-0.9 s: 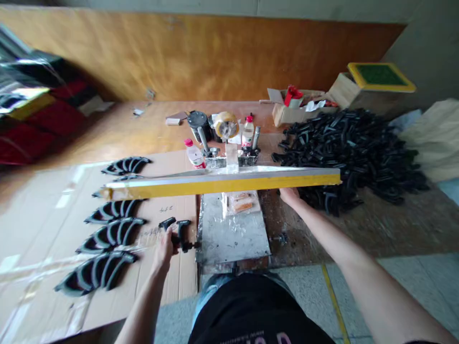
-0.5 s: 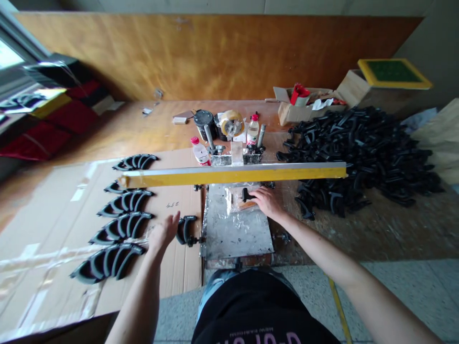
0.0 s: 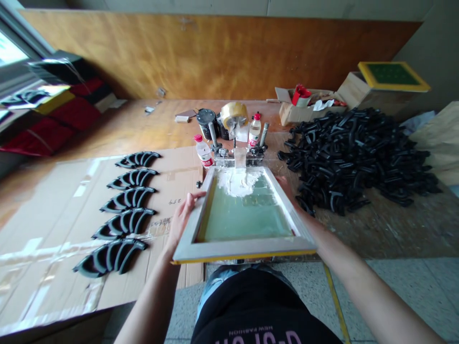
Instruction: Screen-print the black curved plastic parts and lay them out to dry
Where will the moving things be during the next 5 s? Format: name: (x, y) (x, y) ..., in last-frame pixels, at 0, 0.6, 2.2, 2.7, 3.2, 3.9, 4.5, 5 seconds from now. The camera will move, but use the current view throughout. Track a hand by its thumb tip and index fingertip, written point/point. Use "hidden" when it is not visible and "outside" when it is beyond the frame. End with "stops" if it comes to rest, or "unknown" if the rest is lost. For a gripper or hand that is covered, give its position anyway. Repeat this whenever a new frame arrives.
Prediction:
screen-printing frame with yellow edge: (240, 208) (242, 212) (234, 168) (234, 168) (242, 211) (241, 211) (242, 202) (240, 168)
small ink-covered squeegee: (240, 158) (243, 194) (245, 152) (245, 152) (245, 152) (241, 189) (243, 151) (243, 151)
black curved plastic part: hidden hidden hidden (248, 194) hidden hidden hidden (230, 203)
left hand: (195, 194)/(206, 194) (211, 214)/(208, 207) (178, 228)/(185, 240) (178, 193)/(184, 199) (201, 206)/(206, 203) (210, 216)/(208, 209) (188, 192)/(202, 190) (225, 204)/(232, 208)

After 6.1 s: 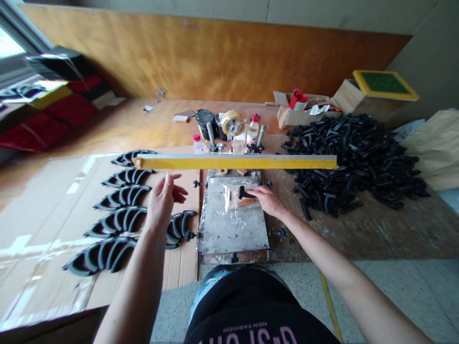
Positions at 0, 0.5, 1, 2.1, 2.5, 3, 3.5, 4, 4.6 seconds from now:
screen-printing frame with yellow edge: (235, 162) (236, 203) (236, 211) (241, 160) (249, 155) stops
small ink-covered squeegee: (238, 146) (238, 146) (235, 185) (236, 150) stops
black curved plastic part: (186, 223) (186, 223) (186, 223) (186, 223) (186, 223) (184, 216) (184, 216) (181, 220) (177, 219)
black curved plastic part: (171, 242) (171, 242) (171, 242) (171, 242) (171, 242) (171, 242) (171, 242) (171, 242) (160, 239)
black curved plastic part: (245, 193) hidden hidden (240, 195) (231, 199) (152, 262) (150, 254) (148, 252) (144, 253)
left hand: (171, 178)/(182, 181) (188, 190)/(200, 192) (206, 215)/(203, 208) (179, 161)/(193, 163) (217, 203)/(225, 207) (154, 258)/(162, 263) (157, 253)/(166, 258) stops

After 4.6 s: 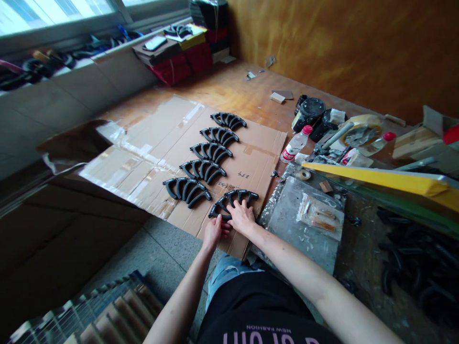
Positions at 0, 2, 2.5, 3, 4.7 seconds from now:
screen-printing frame with yellow edge: (398, 189) (398, 189) (398, 189) (398, 189) (335, 229)
black curved plastic part: (250, 199) hidden hidden (282, 138) (282, 138)
black curved plastic part: (242, 198) hidden hidden (276, 136) (276, 136)
black curved plastic part: (233, 199) hidden hidden (270, 134) (270, 134)
black curved plastic part: (224, 204) hidden hidden (263, 132) (263, 132)
black curved plastic part: (217, 211) hidden hidden (256, 131) (256, 131)
black curved plastic part: hidden outside (442, 295) (422, 287) hidden
right hand: (228, 221)/(228, 209) outside (433, 287)/(445, 293) (422, 284)/(416, 281) (379, 221)/(379, 210)

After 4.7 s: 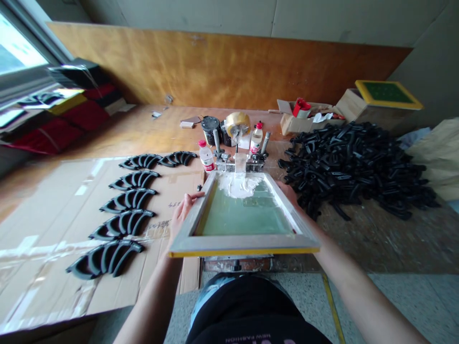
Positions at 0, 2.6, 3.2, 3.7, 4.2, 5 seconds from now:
screen-printing frame with yellow edge: (242, 207) (224, 176) (239, 173) (241, 218) (241, 218) (244, 200)
small ink-covered squeegee: (240, 162) (240, 162) (240, 162) (240, 162) (244, 204) (241, 162)
black curved plastic part: hidden (293, 209) (239, 200) hidden hidden hidden
right hand: (275, 183)/(274, 176) (294, 218)/(292, 213) (243, 205)/(238, 204) (252, 176)/(251, 165) (246, 206)/(244, 209) (271, 168)/(268, 165)

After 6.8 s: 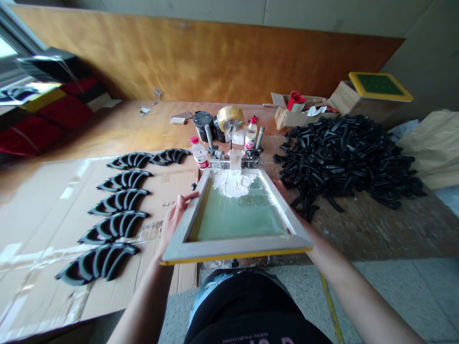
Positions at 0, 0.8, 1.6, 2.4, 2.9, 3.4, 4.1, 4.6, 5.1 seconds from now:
screen-printing frame with yellow edge: (236, 210) (235, 214) (237, 176) (230, 170) (230, 170) (237, 211) (236, 214) (236, 215) (239, 172)
small ink-covered squeegee: (235, 160) (236, 192) (238, 154) (238, 154) (238, 154) (238, 154) (237, 200) (232, 178) (236, 154)
black curved plastic part: hidden hidden (238, 197) (154, 248) (162, 236) stops
left hand: (185, 197)/(198, 196) (205, 217)/(203, 211) (180, 173)/(192, 171) (161, 246)/(167, 254) (178, 186)/(182, 193) (188, 198)/(198, 199) (206, 218)/(205, 213) (204, 216)/(201, 208) (180, 167)/(192, 166)

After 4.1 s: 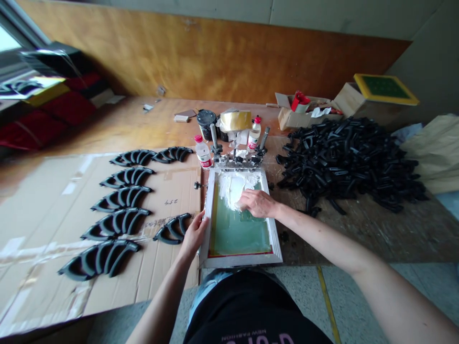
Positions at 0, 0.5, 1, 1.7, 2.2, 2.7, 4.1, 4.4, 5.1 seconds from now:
screen-printing frame with yellow edge: (240, 214) (239, 215) (245, 173) (235, 169) (235, 169) (241, 213) (243, 207) (246, 172) (227, 173)
small ink-covered squeegee: (242, 201) (239, 178) (244, 154) stops
black curved plastic part: hidden hidden (242, 198) (157, 253) (165, 246) stops
black curved plastic part: hidden hidden hidden (301, 213) (242, 198) hidden hidden (243, 197) (151, 263)
left hand: (209, 217)/(208, 212) (207, 215)/(204, 207) (187, 166)/(198, 165) (160, 252)/(169, 257) (175, 188)/(181, 191) (193, 199)/(203, 201) (191, 194)/(202, 194) (187, 169)/(198, 166) (157, 261)/(169, 261)
right hand: (245, 204)/(241, 207) (237, 186)/(231, 176) (259, 184)/(259, 181) (302, 223)/(295, 223) (249, 201)/(244, 199) (269, 183)/(264, 181) (262, 152)/(262, 143) (258, 184)/(258, 180) (304, 206)/(307, 209)

